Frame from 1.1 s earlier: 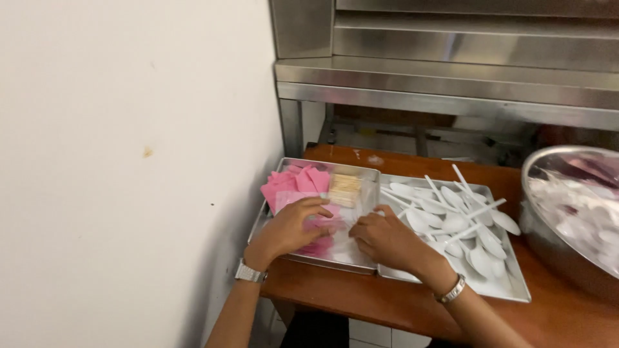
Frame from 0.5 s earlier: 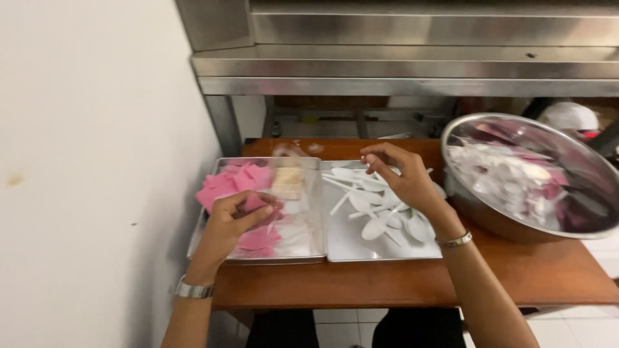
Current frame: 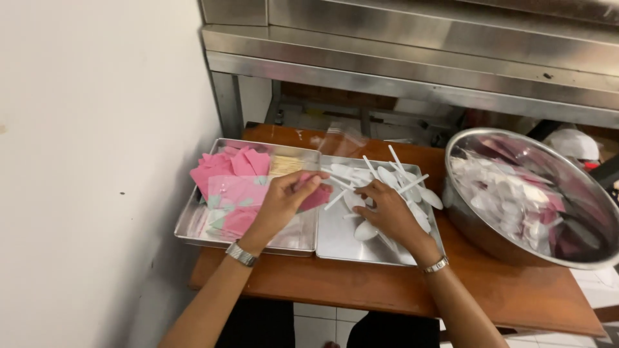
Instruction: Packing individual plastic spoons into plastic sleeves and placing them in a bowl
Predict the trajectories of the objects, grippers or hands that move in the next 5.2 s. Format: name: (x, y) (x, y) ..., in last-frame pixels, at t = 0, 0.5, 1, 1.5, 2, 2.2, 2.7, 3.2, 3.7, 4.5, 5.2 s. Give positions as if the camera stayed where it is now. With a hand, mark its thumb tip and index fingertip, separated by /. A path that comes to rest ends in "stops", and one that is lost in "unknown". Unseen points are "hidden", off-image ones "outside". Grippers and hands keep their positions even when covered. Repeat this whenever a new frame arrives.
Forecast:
clear plastic sleeve with pink napkin: (329, 166) (328, 164) (334, 171) (343, 178) (340, 173) (340, 175) (354, 175) (351, 174) (348, 173) stops
white plastic spoon: hidden (360, 200) (455, 148) (425, 150) (438, 147) (435, 145) (391, 159) (385, 160) (371, 164) (351, 169) (342, 171)
left hand: (322, 182)/(329, 176) (335, 184)/(329, 172) (323, 193)/(319, 183) (345, 205)/(327, 185) (333, 190)/(334, 181) (338, 194)/(339, 187) (342, 190)/(343, 182) (346, 189)/(347, 178) (346, 186)/(349, 170) (348, 177)/(352, 168) (339, 173)/(344, 163)
right hand: (356, 208)/(357, 196) (356, 212)/(349, 200) (495, 143)/(501, 144) (461, 138)/(471, 140) (476, 138)/(485, 146) (474, 136)/(483, 145) (422, 140)/(429, 140) (418, 136)/(424, 139) (400, 139)/(410, 136) (376, 161)/(378, 160) (369, 162)/(367, 160)

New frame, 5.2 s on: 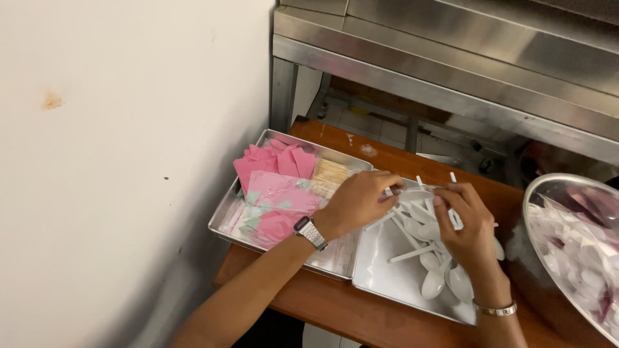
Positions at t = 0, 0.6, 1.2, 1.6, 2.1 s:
clear plastic sleeve with pink napkin: (406, 197) (347, 109) (346, 108) (352, 112) (354, 111)
white plastic spoon: (399, 197) (342, 128) (343, 127) (347, 130) (349, 131)
left hand: (396, 199)/(404, 188) (346, 131)/(347, 116) (345, 132)/(347, 118) (350, 135)/(353, 120) (350, 137)/(355, 122)
right hand: (435, 195)/(432, 192) (399, 210)/(397, 208) (335, 226)/(343, 224) (336, 223)/(319, 211) (330, 224)/(335, 219)

